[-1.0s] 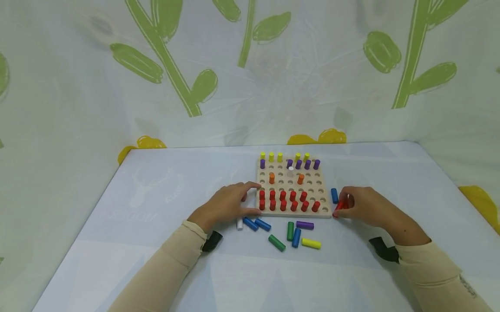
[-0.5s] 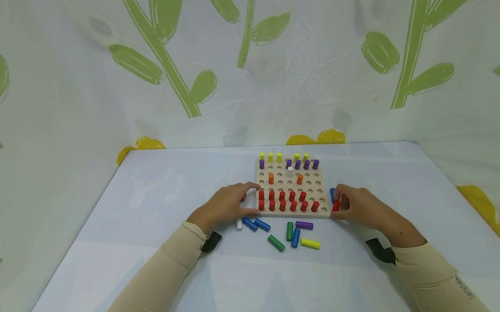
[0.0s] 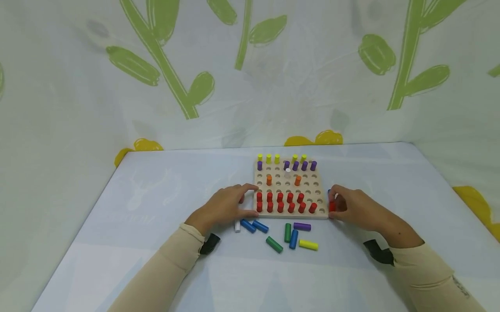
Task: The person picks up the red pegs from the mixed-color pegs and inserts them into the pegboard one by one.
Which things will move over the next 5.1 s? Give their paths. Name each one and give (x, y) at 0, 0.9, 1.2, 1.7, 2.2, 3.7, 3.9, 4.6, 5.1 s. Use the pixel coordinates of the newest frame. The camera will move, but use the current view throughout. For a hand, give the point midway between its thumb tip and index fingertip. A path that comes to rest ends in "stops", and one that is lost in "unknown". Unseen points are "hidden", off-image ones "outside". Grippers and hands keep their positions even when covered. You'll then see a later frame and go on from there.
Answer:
red peg: (332, 206) (322, 197) (315, 193) (313, 196) stops
right hand: (328, 211) (321, 198) (314, 195) (311, 198) (310, 201) (339, 204) (338, 204) (336, 199) (335, 196)

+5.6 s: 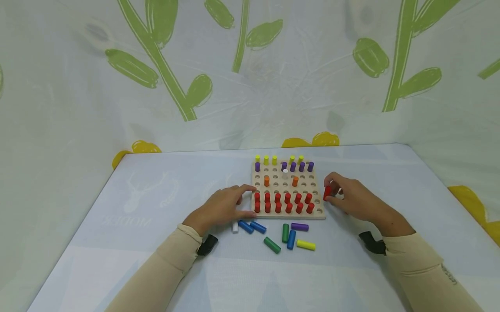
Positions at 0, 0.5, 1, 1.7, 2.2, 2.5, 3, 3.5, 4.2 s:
red peg: (327, 192) (320, 197) stops
red peg: (347, 205) (347, 205) (347, 205) (347, 205) (347, 205) (346, 205) (344, 205) (345, 202) (334, 199)
right hand: (325, 195) (318, 198) (317, 199) (330, 198) (341, 203) (342, 205) (342, 209) (342, 206) (333, 204)

